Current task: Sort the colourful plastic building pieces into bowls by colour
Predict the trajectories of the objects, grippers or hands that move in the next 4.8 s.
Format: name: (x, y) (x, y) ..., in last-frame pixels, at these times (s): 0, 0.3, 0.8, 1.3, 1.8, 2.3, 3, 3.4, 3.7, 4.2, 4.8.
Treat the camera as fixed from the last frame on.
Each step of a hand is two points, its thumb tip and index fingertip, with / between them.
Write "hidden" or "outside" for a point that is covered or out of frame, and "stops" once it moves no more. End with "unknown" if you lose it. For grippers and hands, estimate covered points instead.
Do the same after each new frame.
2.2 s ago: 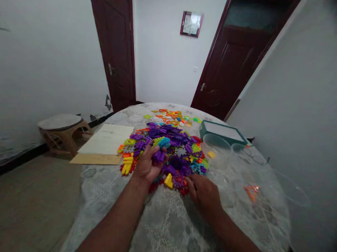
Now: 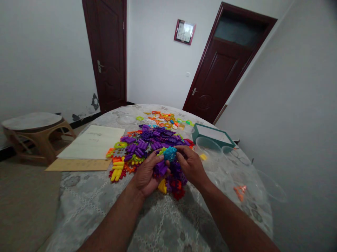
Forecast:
turquoise open frame piece: (171, 153) (172, 153) (176, 151) (232, 165) (262, 181) (271, 181) (260, 191) (260, 191) (260, 191) (260, 191) hidden
turquoise window piece: hidden hidden hidden hidden hidden hidden hidden (180, 166) (206, 167) (278, 182) (270, 187)
turquoise solid toothed square: hidden hidden (172, 149) (171, 149) (171, 149) (174, 152) (174, 154) (175, 155) (173, 154) (178, 154) (182, 158)
purple ribbed block: (161, 169) (163, 171) (163, 168) (161, 167) (160, 167) (164, 170) (165, 173) (166, 175) (164, 174) (165, 172) (168, 175)
left hand: (166, 158)/(163, 151) (169, 160)/(165, 151) (167, 160)/(163, 155) (165, 159)/(161, 157) (165, 159)/(160, 156) (169, 161)/(162, 158) (170, 162)/(164, 160) (172, 163)/(166, 160) (170, 162)/(163, 161) (172, 163)/(166, 160) (175, 165)/(169, 162)
right hand: (177, 153)/(173, 149) (176, 152)/(172, 148) (184, 151)/(180, 146) (241, 164)/(238, 167) (272, 182)/(269, 185) (279, 185)/(275, 181) (219, 176)/(213, 167) (185, 169)/(180, 166) (214, 169)/(211, 163) (288, 184)/(285, 181) (243, 171)/(237, 165)

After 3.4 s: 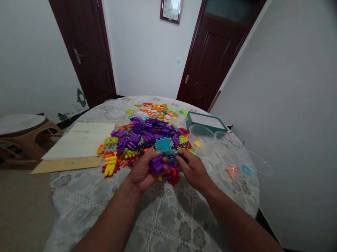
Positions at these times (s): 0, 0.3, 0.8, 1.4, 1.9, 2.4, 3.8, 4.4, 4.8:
turquoise window piece: (172, 155) (198, 152) (264, 159) (257, 164) (248, 170) (248, 170) hidden hidden hidden
turquoise solid toothed square: (164, 145) (162, 144) (167, 143) (171, 147) (171, 149) (253, 157) (250, 170) hidden hidden
lime green flat piece: hidden hidden hidden hidden (161, 149) (161, 148) (202, 132) (213, 143) (220, 149)
left hand: (162, 153)/(157, 150) (161, 152)/(154, 152) (163, 153)/(157, 150) (166, 154)/(160, 152) (167, 155)/(165, 149) (163, 153)/(161, 151) (165, 154)/(166, 149) stops
right hand: (177, 157)/(172, 155) (204, 154)/(202, 149) (272, 160)/(270, 158) (232, 153)/(226, 147) (176, 148)/(174, 148) (259, 160)/(258, 157) (208, 141)/(206, 140) (207, 147)/(206, 143) (160, 173)/(152, 161)

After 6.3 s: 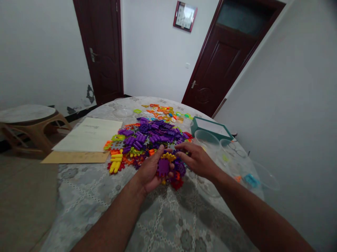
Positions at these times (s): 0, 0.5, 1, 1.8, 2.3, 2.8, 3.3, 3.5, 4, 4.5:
yellow flat toothed piece: (169, 157) (170, 155) (194, 143) (202, 149) stops
purple openwork piece: hidden hidden hidden (179, 156) (210, 124) hidden hidden hidden hidden hidden
purple solid toothed square: (164, 167) (170, 167) (171, 167) hidden hidden (168, 155) (181, 159) (187, 154) (206, 124) (223, 130)
orange ribbed block: hidden hidden hidden hidden (162, 165) (167, 166) (166, 165) (166, 167) (166, 159) (172, 162)
left hand: (164, 147)/(172, 151) (169, 150)/(174, 154) (176, 159)/(176, 150) (183, 167)/(179, 146) (162, 161)/(167, 149) (173, 160)/(173, 148) (180, 165)/(178, 153) (179, 163)/(177, 155) (170, 164)/(173, 150) (181, 164)/(179, 159)
right hand: (179, 153)/(174, 149) (179, 154)/(174, 152) (203, 146)/(200, 143) (181, 161)/(179, 154) (209, 126)/(211, 122) (178, 162)/(176, 156) (187, 162)/(185, 164) (191, 157)/(190, 158) (207, 125)/(208, 124) (183, 174)/(179, 163)

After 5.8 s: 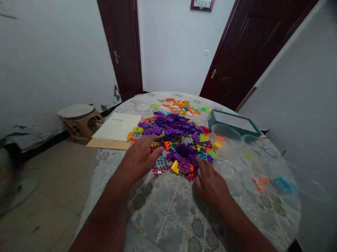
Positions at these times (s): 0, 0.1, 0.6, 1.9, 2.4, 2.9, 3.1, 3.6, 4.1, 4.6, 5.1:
orange ribbed block: hidden hidden hidden (179, 172) (179, 171) (184, 165) (185, 164) (180, 162) (178, 140) (176, 133) (191, 153)
turquoise window piece: (161, 163) (161, 163) (161, 163) hidden hidden hidden hidden hidden (171, 151) (163, 152) (164, 152)
handful of purple and yellow pieces: hidden hidden hidden hidden hidden hidden hidden hidden (163, 151) (158, 149) (157, 147)
left hand: (161, 147)/(160, 139) (148, 142)/(147, 135) (146, 160)/(140, 143) unknown
right hand: (198, 175)/(196, 158) (199, 176)/(196, 158) (195, 176)/(195, 159) (177, 178)/(184, 161) (181, 174)/(183, 160) (187, 170)/(184, 162) (187, 169)/(184, 159) (181, 166)/(179, 151) (175, 142)/(175, 133) (173, 135)/(174, 127) (187, 154)/(184, 143)

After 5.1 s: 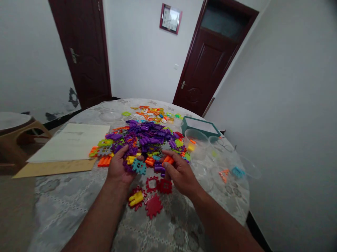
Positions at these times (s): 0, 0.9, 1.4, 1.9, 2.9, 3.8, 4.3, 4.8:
orange ribbed block: (193, 142) (193, 142) (193, 142) (192, 142) (218, 174) (218, 174) hidden hidden
orange ribbed block: (168, 161) (226, 155) (219, 177) (219, 177) (219, 177) (219, 177) hidden hidden
turquoise window piece: (139, 167) (141, 169) (141, 171) (143, 171) (141, 174) (164, 168) (218, 165) (243, 164)
purple open frame piece: (134, 146) (136, 143) (136, 143) (137, 143) (138, 147) (141, 148) (146, 147) hidden
handful of purple and yellow pieces: (131, 161) (132, 161) (131, 162) (133, 162) (134, 164) (138, 165) (140, 165) (143, 170)
left hand: (130, 146)/(132, 146) (132, 147)/(138, 144) (132, 150)/(136, 145) (136, 148)/(139, 144) (136, 147)/(139, 147) (139, 148)/(139, 147) (145, 152)/(147, 148) (154, 155)/(151, 151)
right hand: (164, 164)/(160, 153) (229, 158)/(223, 152) (218, 145)/(213, 142) (189, 131)/(191, 130) (216, 158)/(214, 152) (166, 170)/(168, 179) (223, 171)/(217, 160) (254, 170)/(250, 161)

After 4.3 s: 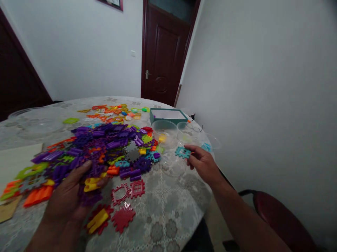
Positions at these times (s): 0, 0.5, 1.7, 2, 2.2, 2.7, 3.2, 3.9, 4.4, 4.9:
turquoise window piece: (183, 152) (207, 142) (202, 145) stops
purple open frame piece: (96, 160) hidden (163, 148) (201, 139) (201, 140) (172, 109) hidden hidden hidden hidden
orange open frame piece: hidden hidden (119, 166) (117, 165) (122, 164) (118, 164) (115, 166) (188, 140) (177, 159) (177, 159)
handful of purple and yellow pieces: (92, 185) (95, 191) (106, 196) (105, 196) (107, 195) (104, 194) (104, 196) (104, 194) (105, 196) (107, 199)
purple window piece: hidden hidden (117, 177) (115, 175) (117, 174) (113, 175) (114, 177) (114, 174) (114, 174) (123, 168)
left hand: (96, 166)/(98, 161) (109, 167)/(105, 163) (123, 170)/(125, 165) (124, 170)/(125, 163) (125, 169)/(123, 162) (121, 165)/(121, 168) (119, 166)/(124, 168) (117, 165)/(116, 174) (110, 162)/(116, 175) (114, 165)/(122, 177)
right hand: (188, 157)/(184, 147) (215, 145)/(212, 138) (168, 147)/(168, 144) (204, 138)/(205, 138) (204, 140)/(204, 138) (176, 112)/(177, 108) (131, 162)/(127, 158) (193, 141)/(192, 138) (157, 162)/(149, 157) (130, 168)/(121, 165)

